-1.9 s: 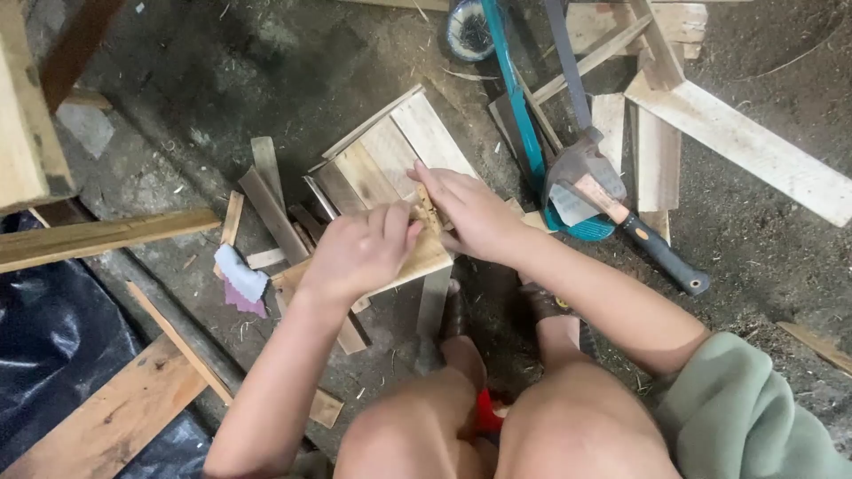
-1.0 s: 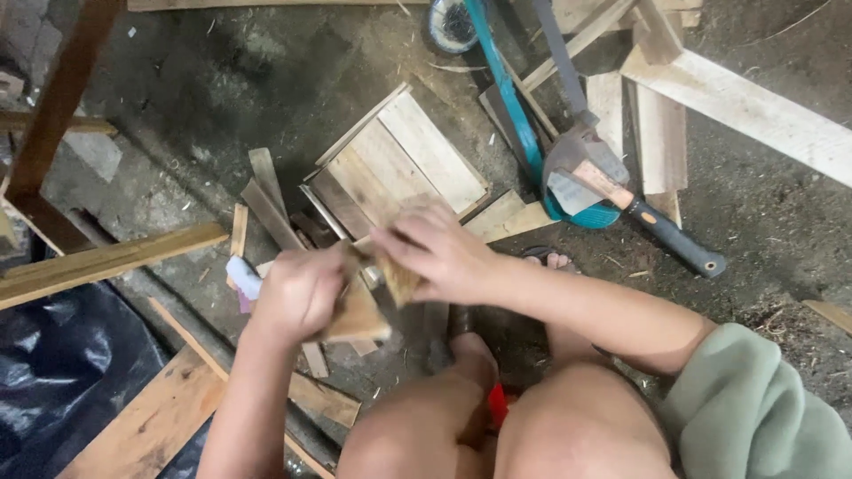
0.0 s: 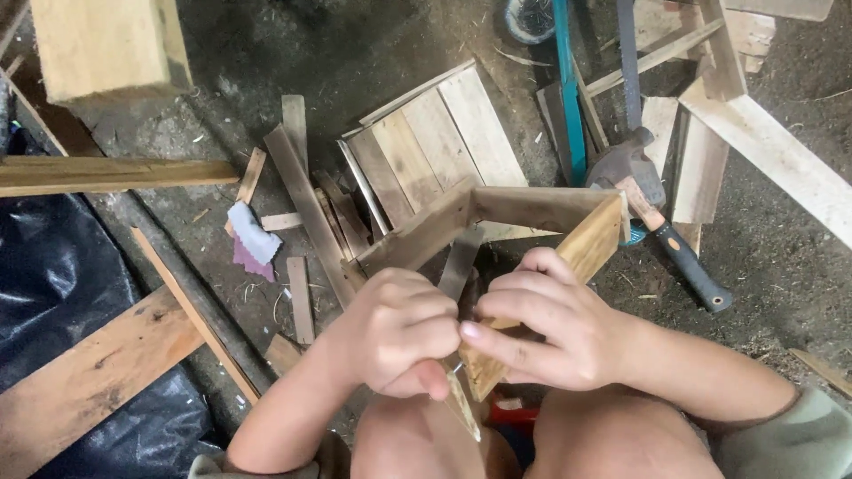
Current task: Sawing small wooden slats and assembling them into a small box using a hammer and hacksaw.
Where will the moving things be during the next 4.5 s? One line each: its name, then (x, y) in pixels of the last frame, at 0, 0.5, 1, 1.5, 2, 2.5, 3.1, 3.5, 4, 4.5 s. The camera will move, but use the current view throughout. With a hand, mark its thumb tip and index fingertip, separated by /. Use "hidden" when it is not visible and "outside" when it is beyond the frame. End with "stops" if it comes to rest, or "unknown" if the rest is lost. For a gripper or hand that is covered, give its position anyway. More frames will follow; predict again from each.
wooden slat box frame: (482, 273) (473, 274) (467, 279) (470, 279) (472, 283) (473, 292) (478, 301) (478, 300) (483, 294) (483, 293)
left hand: (438, 398)/(423, 349) (450, 368)/(429, 337) (452, 337)/(428, 333) (441, 301)/(429, 315) (410, 375)/(454, 315) (456, 379)/(442, 324) (449, 382)/(437, 327) (452, 396)/(437, 328) (440, 386)/(428, 324) (445, 392)/(439, 325)
right hand: (482, 359)/(460, 330) (485, 357)/(461, 316) (479, 364)/(453, 305) (481, 435)/(459, 303) (479, 427)/(452, 322) (483, 444)/(447, 334) (484, 439)/(450, 318) (468, 414)/(445, 315) (478, 416)/(439, 307) (469, 407)/(440, 306)

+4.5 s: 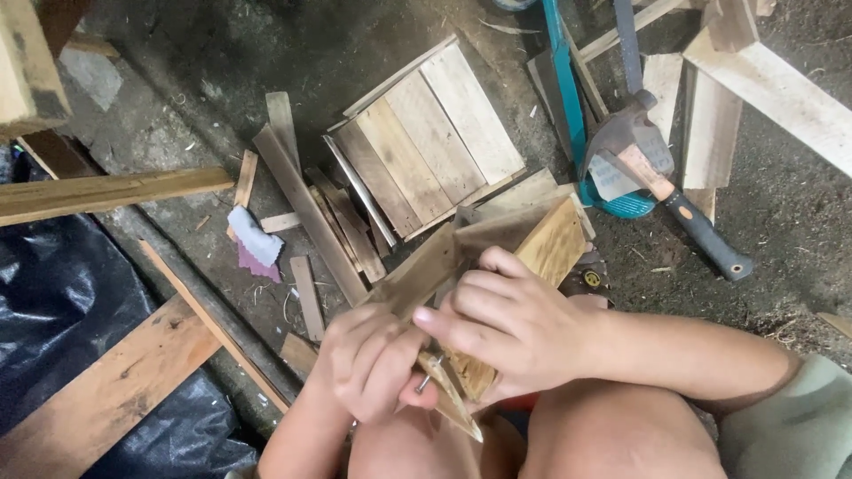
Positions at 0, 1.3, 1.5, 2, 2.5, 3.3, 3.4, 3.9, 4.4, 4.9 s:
wooden slat box frame: (463, 295) (435, 192) (438, 192) (431, 196) (436, 200) (440, 191) (439, 202) (509, 233) (502, 248) (489, 250)
left hand: (424, 405)/(421, 331) (462, 151)/(434, 156) (467, 150)/(437, 152) (481, 155)/(444, 143) (490, 160)/(484, 101) (428, 162)/(435, 142) (391, 192)/(398, 165) (432, 308)/(426, 292) (438, 336)/(438, 311) (443, 341)/(438, 313)
right hand: (455, 416)/(418, 313) (446, 193)/(474, 75) (450, 204)/(477, 70) (465, 221)/(459, 105) (473, 217)/(466, 107) (454, 223)/(457, 125) (444, 265)/(460, 140) (470, 331)/(494, 237) (477, 359)/(500, 271) (475, 363)/(496, 280)

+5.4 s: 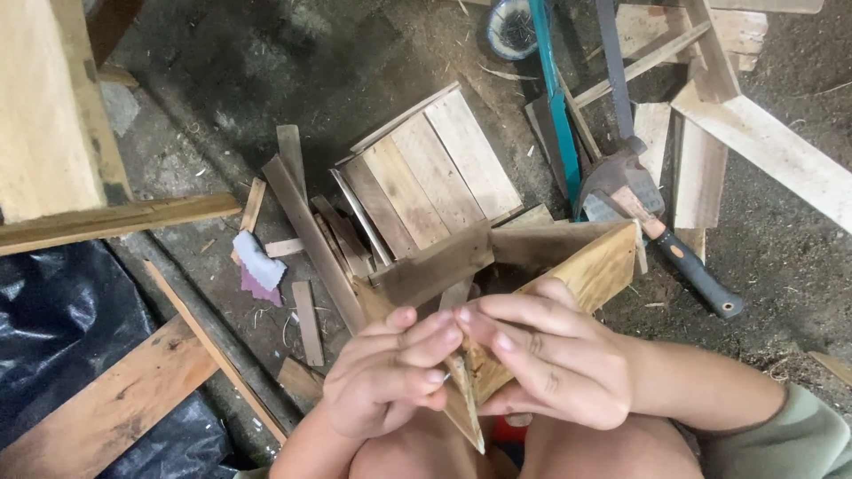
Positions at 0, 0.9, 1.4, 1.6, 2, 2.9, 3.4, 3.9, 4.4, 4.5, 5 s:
wooden slat box frame: (489, 306) (477, 303) (476, 305) (477, 305) (475, 307) (427, 274) (429, 226) (429, 235) (430, 249) (432, 251) (405, 269)
left hand: (449, 399)/(443, 374) (434, 390)/(431, 369) (435, 397)/(431, 373) (435, 394)/(434, 373) (433, 403)/(429, 379) (374, 329)/(369, 321) (386, 230)/(382, 228) (477, 196)/(469, 187) (489, 205)/(481, 202) (487, 205)/(478, 205) (491, 223)/(483, 220)
right hand: (480, 404)/(500, 342) (483, 401)/(501, 328) (528, 402)/(481, 322) (553, 421)/(474, 322) (540, 419)/(471, 323) (442, 321)/(394, 268) (413, 267)/(445, 186) (472, 227)/(546, 128) (474, 244)/(537, 140) (475, 246)/(537, 143) (525, 255)/(574, 149)

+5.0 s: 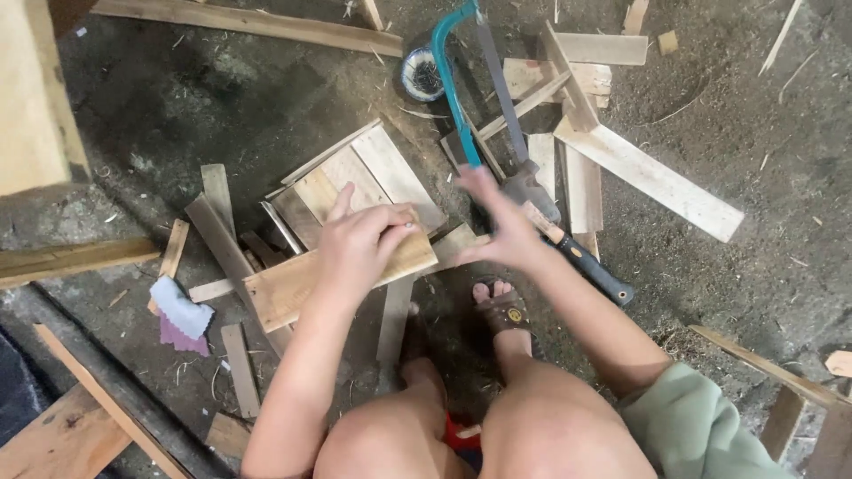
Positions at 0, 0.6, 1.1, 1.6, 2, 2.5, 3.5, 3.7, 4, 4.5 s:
claw hammer with black grip: (562, 239) (560, 240) (554, 237) (521, 262) (527, 273) (538, 253) (545, 227) (544, 220) (555, 209) (508, 238)
left hand: (415, 227)/(408, 225) (420, 233)/(413, 228) (414, 224)/(407, 220) (416, 226)/(406, 221) (406, 229)/(409, 197) (398, 222)/(403, 210) (398, 217)/(395, 202) (411, 235)/(404, 204) (419, 274)/(392, 193) (424, 275)/(388, 221)
right hand: (450, 258)/(477, 162) (529, 224)/(543, 220) (534, 238)/(531, 246) (488, 269)/(505, 263) (491, 275)/(503, 268) (513, 262)/(512, 265) (538, 239)/(538, 236) (541, 225)/(538, 208) (526, 212)/(542, 185) (442, 227)/(435, 214)

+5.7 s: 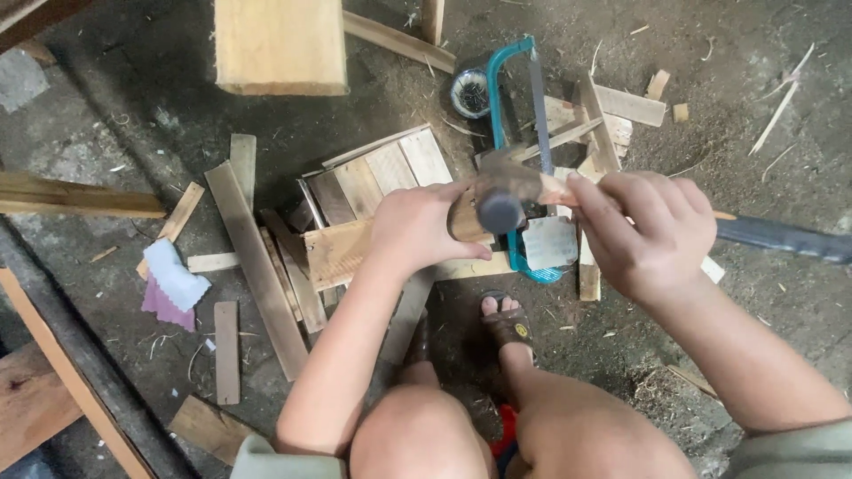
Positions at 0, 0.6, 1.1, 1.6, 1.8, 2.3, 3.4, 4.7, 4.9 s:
claw hammer with black grip: (646, 213) (619, 235) (620, 232) (628, 226) (628, 222) (633, 188) (643, 184) (573, 268) (573, 268)
left hand: (493, 257)/(481, 182) (495, 262)/(467, 194) (496, 262)/(466, 194) (503, 255)/(475, 188) (498, 256)/(473, 186) (494, 258)/(468, 200) (492, 253)/(461, 205) (495, 248)/(473, 182) (497, 248)/(471, 181)
right hand: (582, 188)/(576, 182) (523, 213)/(524, 209) (541, 217)/(522, 200) (541, 214)/(524, 206) (541, 215)/(532, 208) (549, 198)/(541, 173) (572, 188)/(571, 162) (553, 234)/(531, 253) (553, 228)/(532, 254)

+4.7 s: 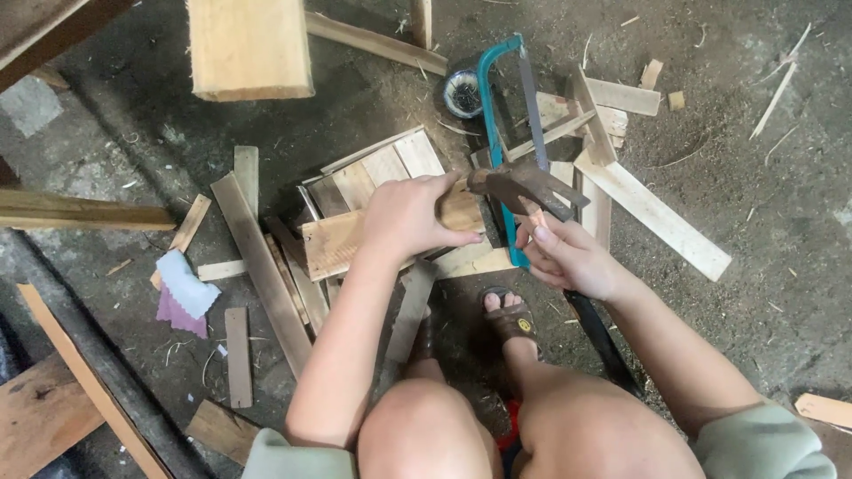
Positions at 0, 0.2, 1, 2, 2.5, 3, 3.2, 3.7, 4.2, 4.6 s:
wooden slat box frame: (393, 236) (392, 234) (395, 237) (392, 237) (392, 238) (395, 244) (396, 246) (397, 251) stops
claw hammer with black grip: (559, 259) (559, 259) (562, 256) (563, 261) (536, 288) (562, 258) (557, 257) (588, 216) (601, 178) (593, 183)
left hand: (481, 243)/(458, 180) (483, 243)/(457, 180) (486, 251)/(457, 200) (476, 245)/(454, 192) (479, 247)/(459, 196) (487, 253)/(456, 197) (486, 255)/(459, 198) (496, 255)/(466, 203) (489, 270)/(463, 207) (469, 299)/(460, 228)
right hand: (537, 227)/(518, 247) (537, 221)/(519, 247) (541, 232)/(525, 258) (539, 240)/(535, 265) (514, 264)/(495, 252) (543, 247)/(528, 258) (544, 233)/(532, 239) (519, 217)/(517, 202) (499, 213)/(509, 200) (510, 237)/(516, 219)

